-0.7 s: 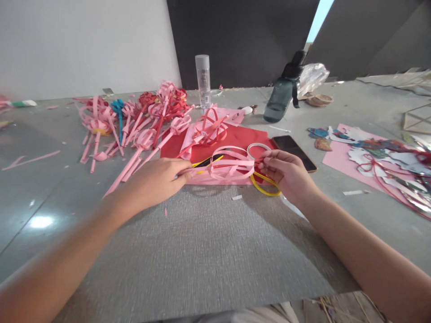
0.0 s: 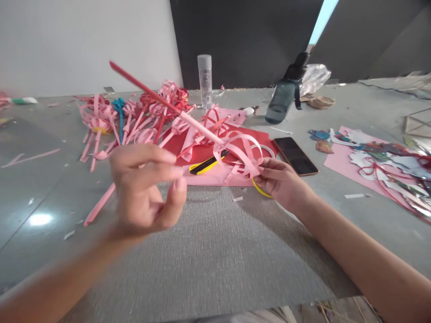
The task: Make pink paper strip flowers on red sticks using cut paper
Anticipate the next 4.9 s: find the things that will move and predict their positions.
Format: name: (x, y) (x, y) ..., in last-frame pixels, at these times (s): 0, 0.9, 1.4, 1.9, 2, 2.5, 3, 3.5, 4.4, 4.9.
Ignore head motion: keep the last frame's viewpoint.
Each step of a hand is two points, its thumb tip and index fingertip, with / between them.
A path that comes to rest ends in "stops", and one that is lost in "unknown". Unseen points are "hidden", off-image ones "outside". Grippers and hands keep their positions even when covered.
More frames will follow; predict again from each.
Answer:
pink paper strip flower on a red stick: (224, 144) (215, 176) (215, 180) (201, 175) (191, 176) (173, 186) (166, 185) (161, 199) (188, 155) (194, 153)
left hand: (184, 173)/(188, 162) (229, 192)/(236, 195) (231, 194)/(237, 193) (229, 196)/(228, 202) (228, 196)/(227, 201) (231, 196)/(227, 200) (224, 195)/(218, 204) (231, 198)/(224, 206) (134, 130)/(153, 135) (141, 63)/(139, 112)
right hand: (257, 169)/(259, 165) (236, 195)/(237, 186) (235, 197)/(237, 188) (235, 191)/(239, 188) (234, 190)/(238, 188) (233, 195)/(236, 191) (234, 195)/(234, 190) (232, 195)/(235, 195) (249, 174)/(253, 175) (231, 196)/(235, 206)

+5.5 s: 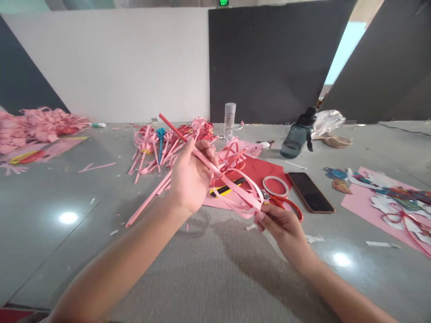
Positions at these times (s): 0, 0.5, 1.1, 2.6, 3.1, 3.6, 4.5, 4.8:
pink paper strip flower on a red stick: (221, 175) (230, 172) (254, 186) (239, 187) (239, 190) (241, 189) (266, 213) (271, 253)
left hand: (195, 133)/(204, 145) (172, 137)/(157, 128) (255, 206)/(253, 215) (259, 210)/(251, 215) (255, 204)/(247, 212) (258, 209)/(257, 214) (238, 179)/(241, 175) (257, 201)/(259, 199)
right hand: (254, 212)/(255, 222) (267, 201)/(266, 208) (262, 208)/(255, 207) (275, 206)/(270, 203) (268, 215)/(260, 211) (265, 212)/(260, 209) (311, 182)/(306, 186) (283, 190)/(279, 198)

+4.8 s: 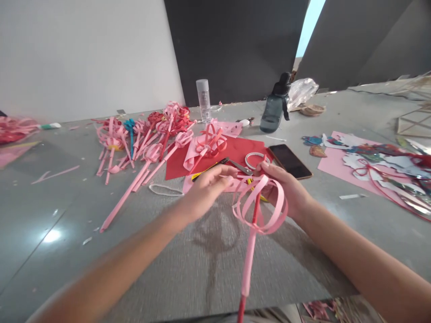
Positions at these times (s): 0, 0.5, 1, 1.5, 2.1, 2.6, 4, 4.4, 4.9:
pink paper strip flower on a red stick: (254, 226) (232, 226) (229, 238) (228, 241) (223, 229) (229, 231) (234, 235) stops
left hand: (235, 178)/(239, 176) (240, 181)/(253, 195) (240, 198)/(246, 190) (247, 194)/(244, 194) (230, 188)/(232, 188) (228, 191)/(235, 190) (231, 194)/(239, 194) stops
right hand: (260, 163)/(258, 171) (254, 169)/(249, 175) (245, 176)/(244, 180) (241, 180)/(239, 176) (241, 195)/(236, 198) (242, 194)/(232, 196) (240, 192)/(236, 195) stops

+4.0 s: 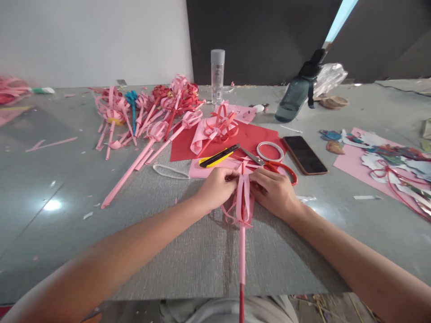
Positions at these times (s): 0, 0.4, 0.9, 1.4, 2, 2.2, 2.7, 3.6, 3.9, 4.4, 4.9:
pink paper strip flower on a red stick: (242, 223) (243, 223) (243, 223) (243, 223) (245, 224) (246, 223) (243, 222) (240, 214) (239, 212) (238, 214) (250, 214)
left hand: (242, 182)/(250, 183) (242, 182)/(251, 182) (243, 181)/(252, 181) (245, 180)/(252, 181) (245, 180)/(253, 181) (246, 180)/(254, 181) (246, 178)/(254, 179) (245, 170)/(248, 170) (244, 168)/(244, 167) (245, 167)/(242, 168) (241, 168)/(247, 170)
right hand: (252, 181)/(247, 183) (252, 182)/(249, 185) (254, 182)/(249, 186) (253, 183)/(249, 185) (253, 182)/(249, 183) (256, 182)/(250, 183) (256, 181)/(255, 183) (266, 189)/(269, 190) (275, 190)/(282, 192) (257, 189)/(254, 189) (259, 179)/(250, 175)

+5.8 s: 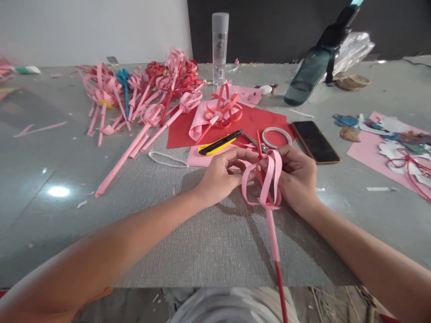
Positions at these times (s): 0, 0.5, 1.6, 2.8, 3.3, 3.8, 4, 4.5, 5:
pink paper strip flower on a red stick: (267, 205) (265, 211) (241, 209) (242, 211) (242, 211) (244, 213) (243, 213) stops
left hand: (261, 174)/(257, 161) (259, 166)/(252, 159) (251, 161)/(246, 165) (252, 163)/(253, 164) (251, 163)/(255, 162) (250, 169)/(260, 168) (249, 171)/(260, 168) (248, 171)/(261, 169) (248, 173)/(262, 171)
right hand: (257, 165)/(269, 164) (256, 167)/(261, 164) (273, 160)/(268, 160) (262, 170)/(253, 164) (263, 168)/(252, 164) (264, 168)/(255, 168) (263, 168)/(256, 169) (262, 169)/(257, 170) (263, 170)/(259, 173)

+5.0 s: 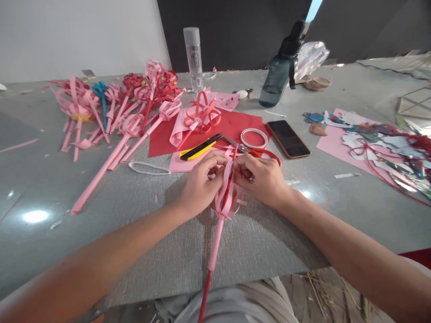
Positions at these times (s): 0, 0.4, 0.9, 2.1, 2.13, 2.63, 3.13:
pink paper strip flower on a red stick: (222, 215) (222, 216) (221, 216) (220, 215) (221, 215) (214, 204) (203, 194)
left hand: (226, 173)/(237, 170) (228, 173)/(238, 172) (230, 172)/(235, 171) (231, 168)/(231, 167) (231, 168)/(231, 167) (216, 156)/(213, 154) (203, 149)/(201, 149)
right hand: (239, 170)/(236, 172) (238, 171)/(237, 174) (238, 170)/(236, 174) (247, 181)/(244, 182) (247, 181)/(244, 182) (260, 173)/(265, 172) (240, 191)/(233, 191)

